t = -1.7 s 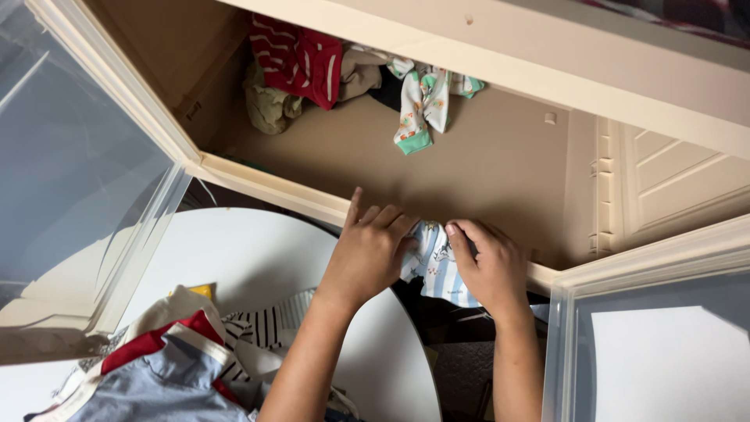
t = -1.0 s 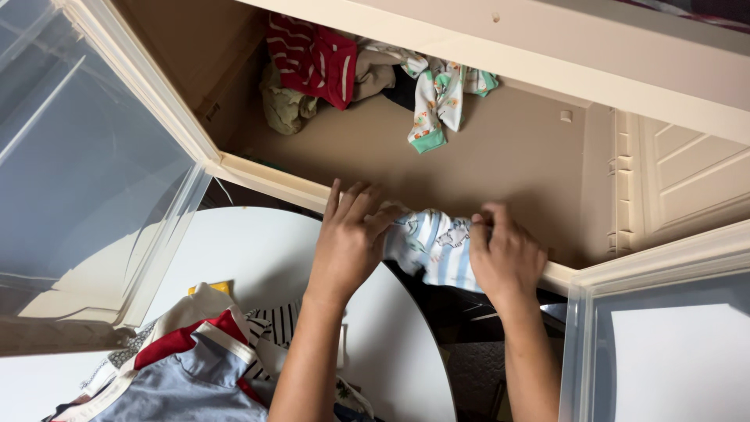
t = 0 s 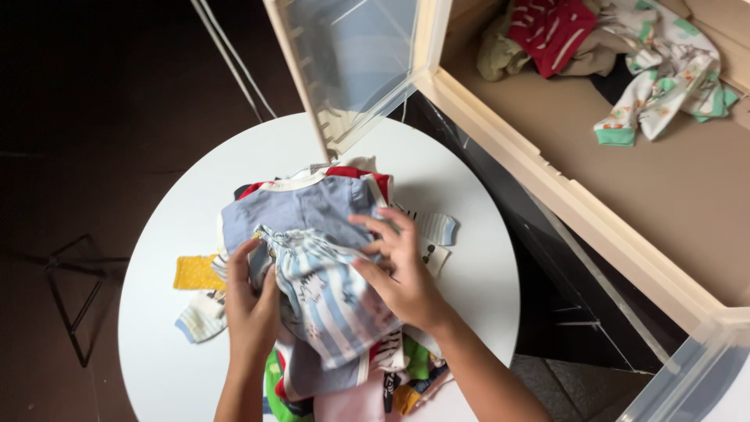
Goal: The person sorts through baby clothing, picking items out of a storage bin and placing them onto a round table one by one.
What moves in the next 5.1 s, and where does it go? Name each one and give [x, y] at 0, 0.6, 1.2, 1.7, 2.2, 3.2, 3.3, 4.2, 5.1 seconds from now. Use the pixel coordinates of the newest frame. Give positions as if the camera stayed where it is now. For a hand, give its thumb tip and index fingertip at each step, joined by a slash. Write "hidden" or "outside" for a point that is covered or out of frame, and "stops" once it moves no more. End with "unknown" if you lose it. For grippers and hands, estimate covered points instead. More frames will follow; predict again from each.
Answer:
blue and white striped baby shorts: [328, 293] [299, 278] stops
red and white striped onesie: [551, 29] [551, 29] [549, 9] [595, 96] [630, 141] [675, 206] [665, 202] [634, 209] [612, 203]
left hand: [275, 270]/[260, 239] [483, 186]/[506, 168] [542, 98]/[538, 80] [616, 192]/[624, 202] [577, 123]/[586, 107] [564, 195]/[588, 176] [561, 194]/[586, 169] [545, 228]/[572, 205] [575, 185]/[585, 162]
right hand: [362, 263]/[377, 211] [605, 205]/[594, 199] [636, 205]/[645, 194] [654, 221]/[689, 178] [679, 223]/[680, 194] [731, 246]/[687, 247] [687, 230]/[689, 217] [614, 220]/[635, 212] [598, 245]/[617, 228]

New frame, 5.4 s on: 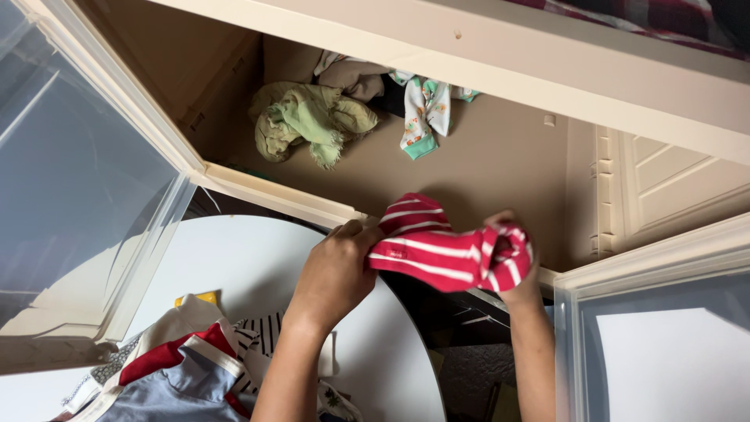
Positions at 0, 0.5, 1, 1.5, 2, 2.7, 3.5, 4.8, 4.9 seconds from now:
red and white striped onesie: [445, 251] [459, 293] [445, 252] [378, 212] [400, 217] [376, 246] [398, 242] outside outside
left hand: [368, 260]/[382, 232] [422, 326]/[415, 316] [323, 244]/[328, 218] [314, 158]/[314, 124] [328, 197]/[306, 182] [312, 229]/[293, 228] [377, 197]/[357, 196] outside outside
right hand: [479, 243]/[493, 222] [501, 273]/[479, 255] [526, 243]/[520, 229] [455, 227]/[460, 205] [519, 191]/[494, 180] [415, 240]/[422, 236] [435, 244]/[440, 234] [260, 391]/[246, 372] [255, 390]/[245, 385]

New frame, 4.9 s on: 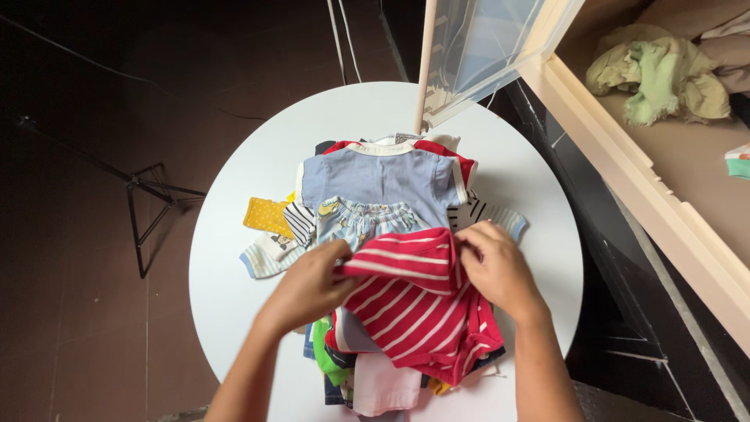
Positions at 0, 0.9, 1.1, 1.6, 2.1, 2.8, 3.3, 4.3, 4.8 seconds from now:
red and white striped onesie: [416, 302] [379, 239] [377, 199] stops
light green frilly garment: [656, 76] [656, 76] [656, 76] [668, 106] [677, 180] stops
white animal-print shirt with mint trim: [738, 161] [738, 161] [738, 161] [738, 161] outside outside outside [634, 311] [569, 294]
taupe onesie with mustard sleeves: [729, 59] [729, 59] [729, 59] [729, 59] outside [739, 150] [726, 172] stops
left hand: [359, 278]/[346, 263] [446, 213]/[455, 180] [564, 207]/[585, 187] [630, 171]/[637, 168] [705, 162]/[700, 144] outside outside [590, 266]/[579, 275] [507, 225]/[527, 202]
right hand: [465, 246]/[460, 237] [495, 292]/[495, 283] [639, 265]/[641, 258] [740, 260]/[739, 250] [728, 266]/[743, 253] outside outside [638, 284]/[631, 261] [560, 302]/[571, 257]

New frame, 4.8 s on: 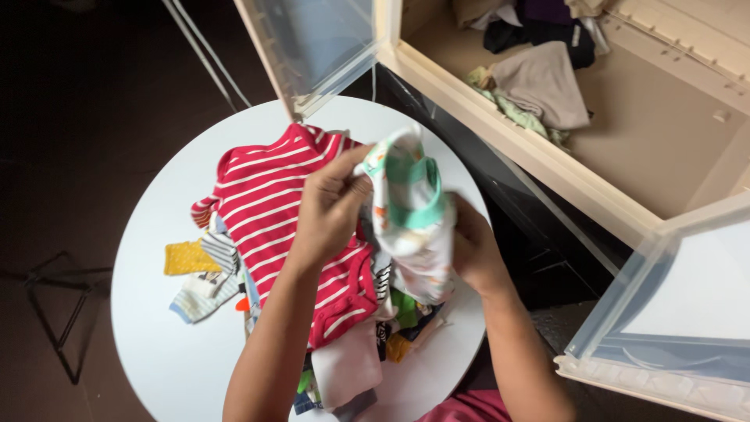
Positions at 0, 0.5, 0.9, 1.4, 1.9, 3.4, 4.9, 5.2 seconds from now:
white animal-print shirt with mint trim: [410, 211] [336, 215] [223, 280] [274, 223] [289, 220] stops
taupe onesie with mustard sleeves: [541, 84] [541, 84] [541, 84] [541, 84] [541, 84] [398, 152] [422, 202] [441, 211]
left hand: [377, 180]/[386, 155] [228, 236]/[223, 215] [137, 228]/[95, 189] [271, 220]/[235, 191] [325, 197]/[332, 171] [387, 136]/[388, 101] [373, 176]/[389, 174] [407, 187]/[416, 171]
right hand: [438, 226]/[438, 187] [497, 170]/[491, 171] [463, 94]/[447, 70] [343, 221]/[351, 194] [453, 198]/[449, 183] [469, 182]/[468, 168] [494, 217]/[501, 228] [496, 237]/[486, 197]

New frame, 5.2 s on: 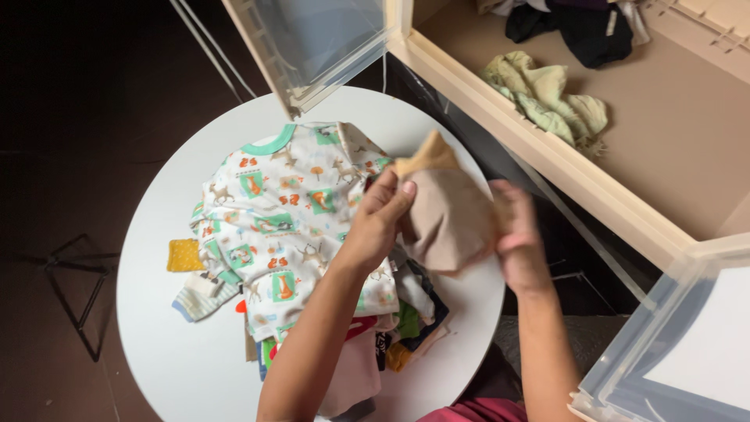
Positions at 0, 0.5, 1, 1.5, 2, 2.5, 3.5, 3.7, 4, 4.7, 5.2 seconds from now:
light green frilly garment: [547, 98] [547, 98] [547, 98] [547, 98] [547, 98] [590, 138] [632, 140] stops
taupe onesie with mustard sleeves: [445, 211] [443, 253] [333, 271] [282, 206] stops
cream Mickey onesie: hidden hidden hidden hidden outside outside [509, 3] [507, 14] [527, 15] [508, 100] [491, 95]
purple garment: outside outside outside outside outside outside outside [580, 23] stops
black garment with pale label: [595, 34] [595, 34] [595, 34] [595, 34] [595, 34] [595, 34] [621, 35] [633, 43] stops
left hand: [410, 185]/[421, 169] [389, 234]/[396, 197] [244, 270]/[236, 221] [240, 228]/[173, 211] [395, 161]/[392, 119] [606, 118]/[603, 117] [576, 35]/[559, 16] [537, 47]/outside [569, 35]/[558, 33] [491, 158]/[510, 146] [493, 100]/[479, 106]
right hand: [503, 240]/[495, 196] [537, 234]/[479, 218] [435, 235]/[417, 172] [378, 224]/[375, 209] [587, 223]/[586, 204] [586, 157]/[593, 140] [574, 163]/[603, 137] [564, 165]/[596, 133] [561, 160]/[592, 133] [543, 140]/[557, 119] [509, 150]/[513, 144]

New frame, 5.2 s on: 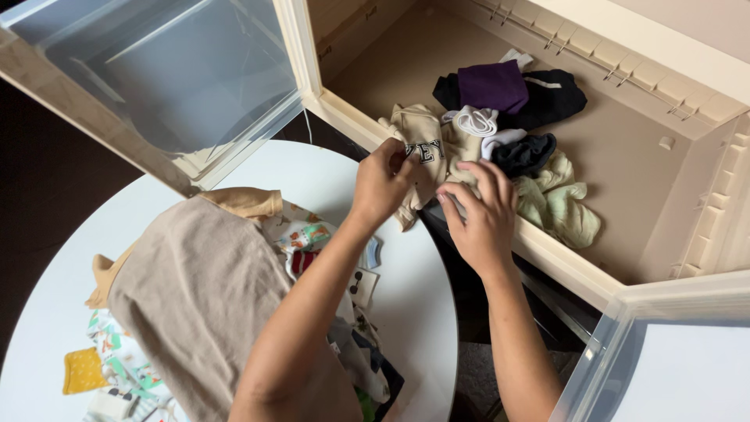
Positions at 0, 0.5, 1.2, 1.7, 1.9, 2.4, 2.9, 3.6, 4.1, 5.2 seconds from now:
cream Mickey onesie: [416, 158] [404, 207] [422, 242] [417, 263] [374, 298] [245, 286] [259, 287] [217, 267] stops
purple garment: [491, 87] [491, 87] [491, 87] [491, 87] [491, 87] [491, 87] [491, 87] [491, 87] [491, 87] [541, 188]
black garment with pale label: [545, 98] [545, 98] [545, 98] [545, 98] [545, 98] [545, 98] [545, 98] [545, 98] [537, 82] [528, 80]
beige pants with white drawstring waistband: [466, 143] [466, 143] [466, 143] [466, 143] [466, 143] [466, 143] [466, 143] [466, 143] [466, 143] [528, 119]
small white garment: [516, 59] [516, 59] [516, 59] [516, 59] [516, 59] [516, 59] [516, 59] [530, 68] [561, 167] [587, 153]
left hand: [422, 156]/[411, 158] [389, 207]/[398, 180] [369, 224]/[366, 211] [370, 291]/[364, 251] [334, 350]/[348, 328] [186, 242]/[150, 214] [262, 257]/[239, 217] [525, 91]/[516, 96] [526, 118]/[515, 92] [518, 90]/[513, 72]
right hand: [444, 201]/[446, 195] [452, 207]/[441, 196] [470, 220]/[487, 209] [479, 218]/[473, 197] [435, 230]/[432, 212] [253, 219]/[253, 178] [386, 258]/[382, 227] [515, 188]/[533, 166] [565, 186]/[550, 189] [555, 196]/[578, 178]

